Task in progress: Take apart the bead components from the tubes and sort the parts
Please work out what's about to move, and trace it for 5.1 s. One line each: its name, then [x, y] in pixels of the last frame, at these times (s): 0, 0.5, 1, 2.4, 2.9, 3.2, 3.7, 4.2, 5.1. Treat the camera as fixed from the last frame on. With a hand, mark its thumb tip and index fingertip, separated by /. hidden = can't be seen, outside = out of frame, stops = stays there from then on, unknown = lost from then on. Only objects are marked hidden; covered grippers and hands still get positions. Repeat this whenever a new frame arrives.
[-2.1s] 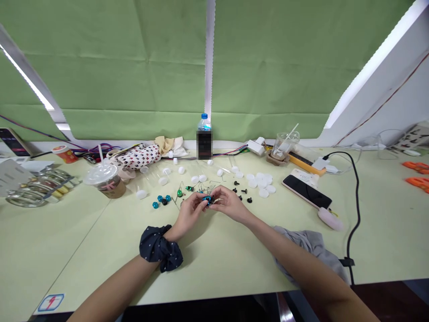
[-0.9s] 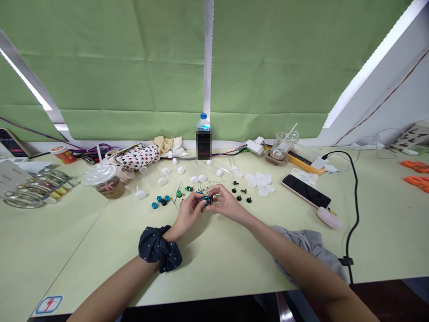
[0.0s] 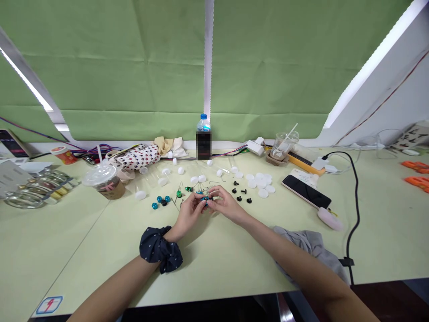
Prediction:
right hand: [209, 202]/[211, 196] [209, 202]/[211, 199] [210, 198]/[211, 197] [206, 199]/[207, 195] [210, 192]/[209, 198] [210, 192]/[209, 198] [207, 199]/[208, 198] [208, 198]/[209, 196] [210, 196]/[210, 199]

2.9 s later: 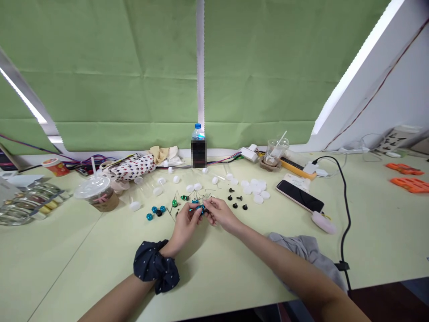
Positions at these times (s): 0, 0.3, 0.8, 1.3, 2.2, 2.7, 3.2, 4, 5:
blue metallic bead component: [201, 209] [201, 210] [201, 210] [201, 210] [201, 211] [200, 211] [202, 211] [202, 211] [163, 209]
small black stem piece: hidden hidden hidden hidden [205, 210] [204, 211] [206, 212] [206, 212] [231, 192]
left hand: [202, 210]/[201, 208] [202, 210]/[201, 208] [201, 209]/[200, 208] [202, 209]/[201, 209] [203, 209]/[200, 209] [202, 209]/[199, 209] [203, 209]/[201, 210] [202, 209]/[201, 209] [162, 203]/[161, 202]
right hand: [205, 201]/[205, 207] [205, 201]/[204, 207] [202, 209]/[203, 207] [203, 207]/[205, 205] [205, 204]/[205, 208] [204, 209]/[206, 207] [206, 205]/[207, 208] [206, 206]/[208, 209] [233, 200]/[231, 204]

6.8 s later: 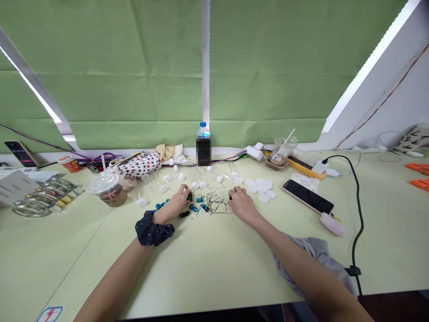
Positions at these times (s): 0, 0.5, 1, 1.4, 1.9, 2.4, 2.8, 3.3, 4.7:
green metallic bead component: [190, 197] [192, 197] [194, 198] [196, 198] [203, 208] [207, 214] stops
left hand: [191, 201]/[194, 195] [193, 203]/[191, 202] [192, 205]/[190, 204] [197, 203]/[197, 202] [207, 213]/[205, 208] [206, 211]/[206, 210] [205, 208]/[206, 208] [201, 207]/[204, 211] [204, 210]/[204, 207]
right hand: [231, 202]/[230, 197] [228, 201]/[228, 197] [227, 200]/[226, 196] [211, 202]/[211, 199] [206, 206]/[206, 209] [206, 206]/[209, 209] [205, 210]/[208, 208] [203, 212]/[204, 208] [207, 203]/[207, 208]

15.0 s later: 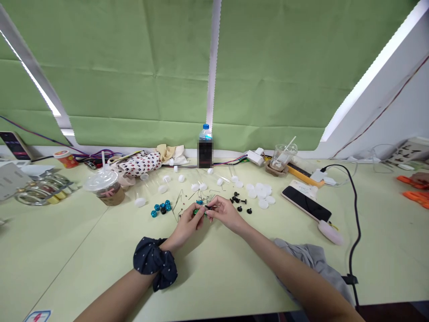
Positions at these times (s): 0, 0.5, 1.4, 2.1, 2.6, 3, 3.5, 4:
green metallic bead component: [203, 213] [203, 212] hidden [178, 205] stops
green metallic bead cap: [196, 212] hidden hidden [177, 206] stops
small black stem piece: [210, 207] [210, 207] [236, 198] hidden hidden hidden hidden hidden
blue metallic bead component: hidden hidden [193, 212] [196, 213] [204, 213] stops
left hand: [204, 208]/[204, 214] [203, 208]/[201, 219] [177, 206]/[177, 205] [195, 217]/[199, 211] [205, 218]/[206, 202] [208, 219]/[201, 214] [206, 214]/[203, 210] [208, 217]/[204, 204]
right hand: [208, 212]/[211, 209] [208, 211]/[211, 209] [238, 198]/[235, 198] [204, 218]/[202, 215] [207, 210]/[206, 210] [205, 214]/[204, 213] [209, 209]/[211, 207] [209, 210]/[208, 208]

